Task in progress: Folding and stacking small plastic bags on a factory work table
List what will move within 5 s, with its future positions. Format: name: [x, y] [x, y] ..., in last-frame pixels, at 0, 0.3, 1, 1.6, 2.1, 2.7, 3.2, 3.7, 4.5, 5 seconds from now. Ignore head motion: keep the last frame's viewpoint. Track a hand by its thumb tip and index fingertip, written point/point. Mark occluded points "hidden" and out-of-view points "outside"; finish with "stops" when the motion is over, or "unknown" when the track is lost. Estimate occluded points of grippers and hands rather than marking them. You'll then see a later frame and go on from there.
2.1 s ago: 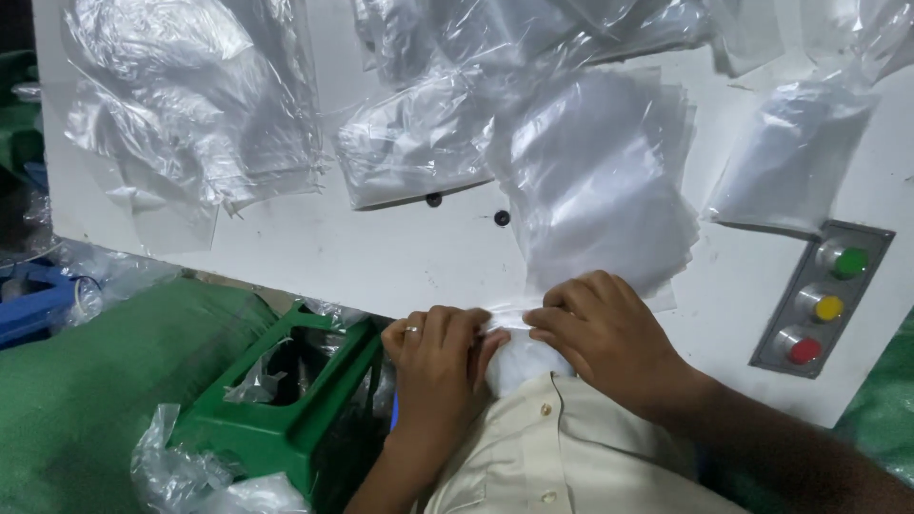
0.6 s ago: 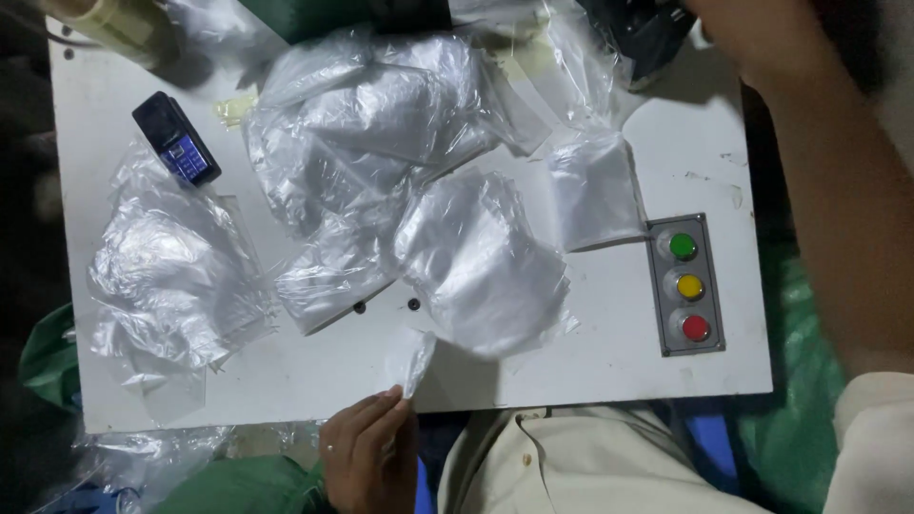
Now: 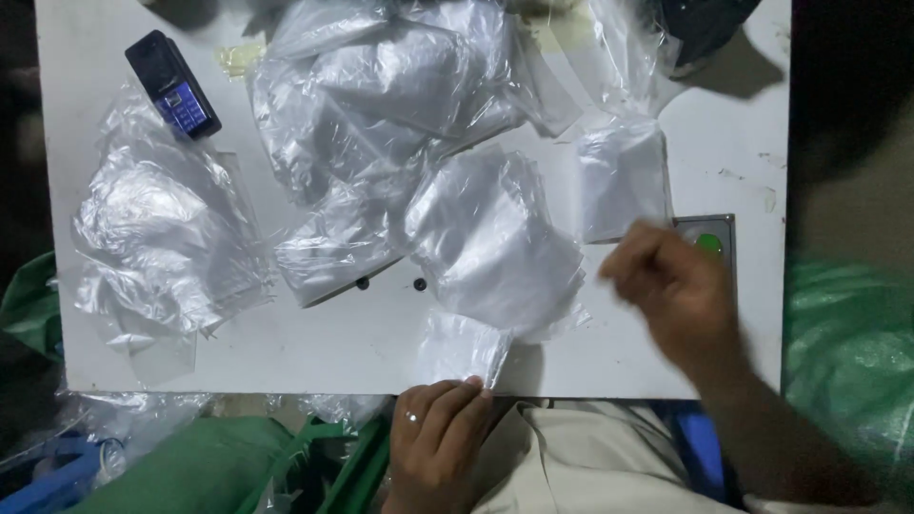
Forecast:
folded plastic bag packet: [464, 354] [463, 358] [642, 272] stops
stack of small clear plastic bags: [493, 246] [493, 246] [493, 246] [550, 346] [537, 380] [526, 271] [532, 284] [540, 260] [506, 267] [514, 235]
single clear plastic bag: hidden hidden hidden hidden hidden [215, 278] [300, 256] [478, 226] [500, 260] [512, 228]
left hand: [491, 399]/[485, 395] [469, 400]/[467, 397] [440, 283]/[410, 268] [484, 385]/[491, 369] [475, 357]/[451, 393] [241, 281]/[232, 277] [338, 279]/[326, 268] [462, 223]/[473, 242] [568, 276]/[553, 255] [515, 252]/[496, 215]
right hand: [606, 256]/[615, 273] [471, 383]/[499, 376] [562, 314]/[588, 271] [582, 327]/[574, 294] [534, 411]/[524, 383] [495, 287]/[493, 275] [504, 289]/[513, 250] [542, 280]/[536, 248] [542, 273]/[537, 276] [523, 255]/[539, 233]

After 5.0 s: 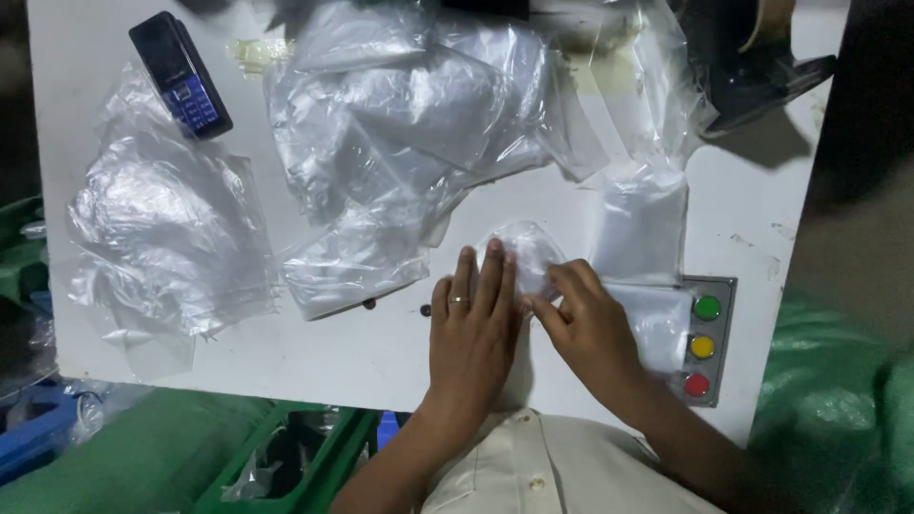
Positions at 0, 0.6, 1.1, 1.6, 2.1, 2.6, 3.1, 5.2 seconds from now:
stack of small clear plastic bags: [521, 271] [519, 357] [507, 365] [528, 380] [521, 318] [557, 304] [687, 348] [700, 337]
folded plastic bag packet: [640, 228] [640, 228] [640, 228] [640, 228] [640, 228] [640, 228] [640, 228] [513, 315]
single clear plastic bag: [521, 268] [519, 357] [506, 364] [535, 380] [534, 324] [567, 305] [695, 350] [700, 337]
left hand: [523, 295]/[508, 258] [501, 338]/[506, 337] [488, 347]/[486, 343] [500, 365]/[488, 366] [512, 338]/[510, 351] [569, 343]/[569, 351] [612, 273]/[607, 267] [522, 359]/[518, 362]
right hand: [529, 295]/[546, 272] [529, 357]/[539, 305] [522, 347]/[516, 331] [538, 332]/[536, 306] [822, 12]/[822, 41] [663, 286]/[663, 313] [664, 367]/[683, 354] unknown

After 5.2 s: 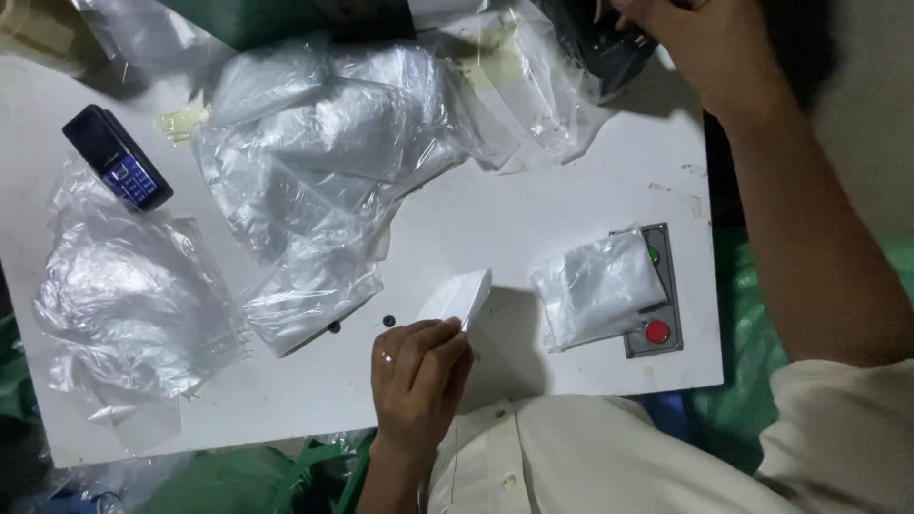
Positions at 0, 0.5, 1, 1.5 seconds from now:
folded plastic bag packet: [457, 304] [473, 302] [547, 327] [582, 304]
left hand: [466, 339]/[461, 342] [502, 334]/[501, 341] [493, 326]/[487, 323] [550, 359]/[540, 329]

